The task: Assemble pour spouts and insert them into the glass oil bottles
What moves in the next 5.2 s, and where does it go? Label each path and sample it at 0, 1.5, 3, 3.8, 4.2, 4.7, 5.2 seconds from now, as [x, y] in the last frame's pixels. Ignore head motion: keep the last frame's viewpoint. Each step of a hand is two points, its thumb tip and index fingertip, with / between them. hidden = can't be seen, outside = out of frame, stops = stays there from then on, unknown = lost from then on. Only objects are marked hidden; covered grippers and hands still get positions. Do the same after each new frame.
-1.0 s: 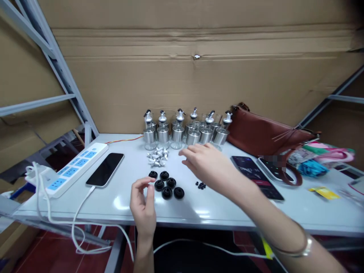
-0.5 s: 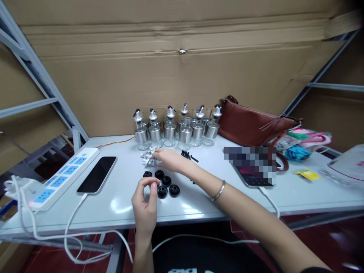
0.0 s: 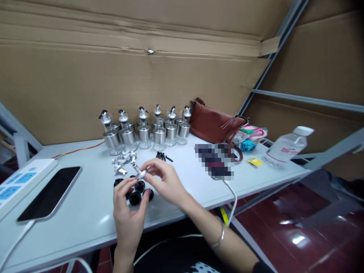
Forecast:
silver metal pour spout: [138, 172] [151, 178] [158, 181] [157, 181] [168, 174] [161, 179] [157, 182]
black ribbed rubber stopper: [149, 195] [149, 195] [149, 195] [149, 195] [149, 195] [153, 186] [154, 188]
small black spout cap: hidden [172, 177] [161, 171] [160, 172] hidden hidden hidden
left hand: [145, 189]/[135, 180] [149, 189]/[150, 177] [156, 194]/[160, 181] [153, 192]/[158, 179] [148, 195]/[148, 186] [151, 193]/[154, 189] [152, 192]/[156, 190]
right hand: [142, 174]/[140, 172] [166, 177]/[165, 177] [166, 172]/[159, 170] [161, 178]/[159, 172] [174, 168]/[168, 164] [167, 171]/[166, 171] [164, 176]/[163, 175]

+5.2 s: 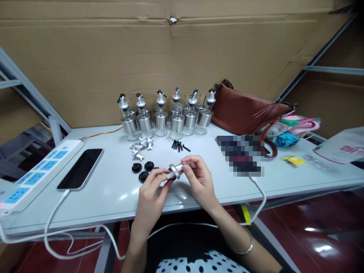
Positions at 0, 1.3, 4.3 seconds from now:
left hand: [169, 180]/[174, 178] [167, 183]/[170, 181] [170, 185]/[177, 168]

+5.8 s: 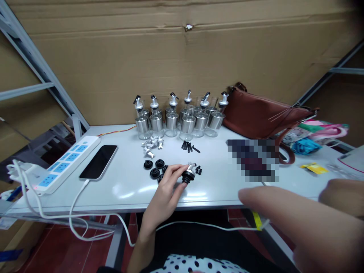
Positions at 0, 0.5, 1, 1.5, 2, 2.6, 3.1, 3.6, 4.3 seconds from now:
silver metal pour spout: [191, 170] [191, 170] [188, 167] [181, 165] [182, 164] [182, 168] [181, 171] [184, 173] [176, 165]
black ribbed rubber stopper: [188, 177] [188, 177] [185, 175] [180, 173] [181, 172] [183, 176] [182, 179] [184, 180] [175, 174]
left hand: [184, 183]/[190, 166] [184, 182]/[190, 166] [182, 181]/[187, 165] [177, 178]/[178, 161] [179, 177]/[178, 165] [180, 182]/[182, 168] [178, 185]/[181, 173] [178, 184]/[183, 175] [177, 175]/[175, 166]

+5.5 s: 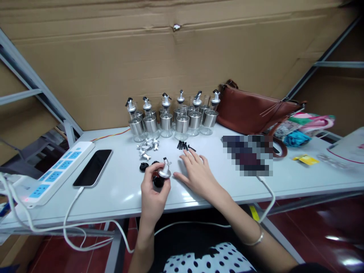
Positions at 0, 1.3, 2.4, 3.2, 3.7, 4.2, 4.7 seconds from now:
silver metal pour spout: [165, 170] [162, 172] [176, 184] [175, 183] [175, 183] [179, 172] [181, 173]
black ribbed rubber stopper: [161, 179] [160, 182] [172, 193] [172, 193] [173, 193] [177, 185] [178, 183]
black plastic spout lever: [185, 149] [177, 176] [183, 171] [178, 172] [178, 172] [180, 166] [183, 165]
left hand: [166, 177]/[163, 165] [166, 178]/[160, 159] [176, 191]/[182, 165] [175, 191]/[176, 169] [176, 190]/[175, 169] [180, 183]/[181, 160] [179, 182]/[181, 162]
right hand: [175, 172]/[180, 158] [177, 177]/[177, 177] [186, 174]/[188, 178] [182, 180]/[186, 184] [182, 179]/[185, 184] [176, 177]/[177, 167] [181, 172]/[178, 169]

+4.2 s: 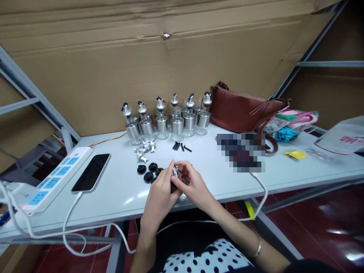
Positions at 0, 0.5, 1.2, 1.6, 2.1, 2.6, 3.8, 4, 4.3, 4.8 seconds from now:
silver metal pour spout: [175, 172] [177, 173] [187, 167] [188, 169] [187, 173] [187, 174] [187, 176] [186, 181] [196, 154] [197, 113]
black ribbed rubber stopper: [173, 184] [174, 182] [188, 176] [190, 177] [190, 182] [190, 183] [190, 185] [189, 188] [199, 160] hidden
black plastic spout lever: [176, 166] [178, 165] [184, 160] [184, 161] [185, 164] [184, 165] [183, 167] [181, 172] [189, 145] [191, 105]
left hand: [177, 182]/[176, 160] [176, 182]/[177, 162] [192, 190]/[170, 152] [183, 143]/[144, 114] [171, 128]/[158, 95] [183, 118]/[163, 85] [161, 120]/[152, 88] [157, 112]/[141, 85] [158, 100]/[144, 78] [149, 107]/[144, 104]
right hand: [172, 176]/[173, 167] [177, 172]/[174, 169] [178, 171]/[179, 161] [178, 173]/[179, 161] [179, 179]/[180, 171] [178, 177]/[178, 170] [178, 179]/[178, 172] [177, 181]/[175, 174] [182, 158]/[178, 142] [187, 113]/[184, 106]

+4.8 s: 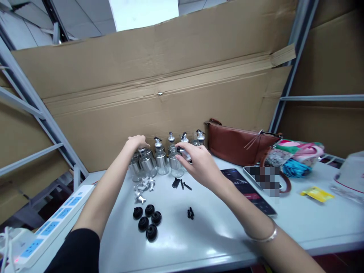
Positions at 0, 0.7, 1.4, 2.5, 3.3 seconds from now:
silver metal pour spout: [185, 155] [192, 154] [194, 162] [167, 166] [165, 166]
black plastic spout lever: [179, 148] [190, 146] [190, 154] [167, 157] [164, 160]
glass oil bottle with steel sleeve: [139, 155] [141, 134] [156, 181] [170, 192] [163, 188]
left hand: [149, 145]/[146, 142] [136, 120]/[132, 119] [149, 162]/[146, 159] [171, 181]/[172, 174] [143, 165]/[147, 164]
right hand: [176, 155]/[174, 148] [176, 170]/[184, 145] [186, 161]/[184, 155] [164, 159]/[164, 160] [162, 175]/[162, 164]

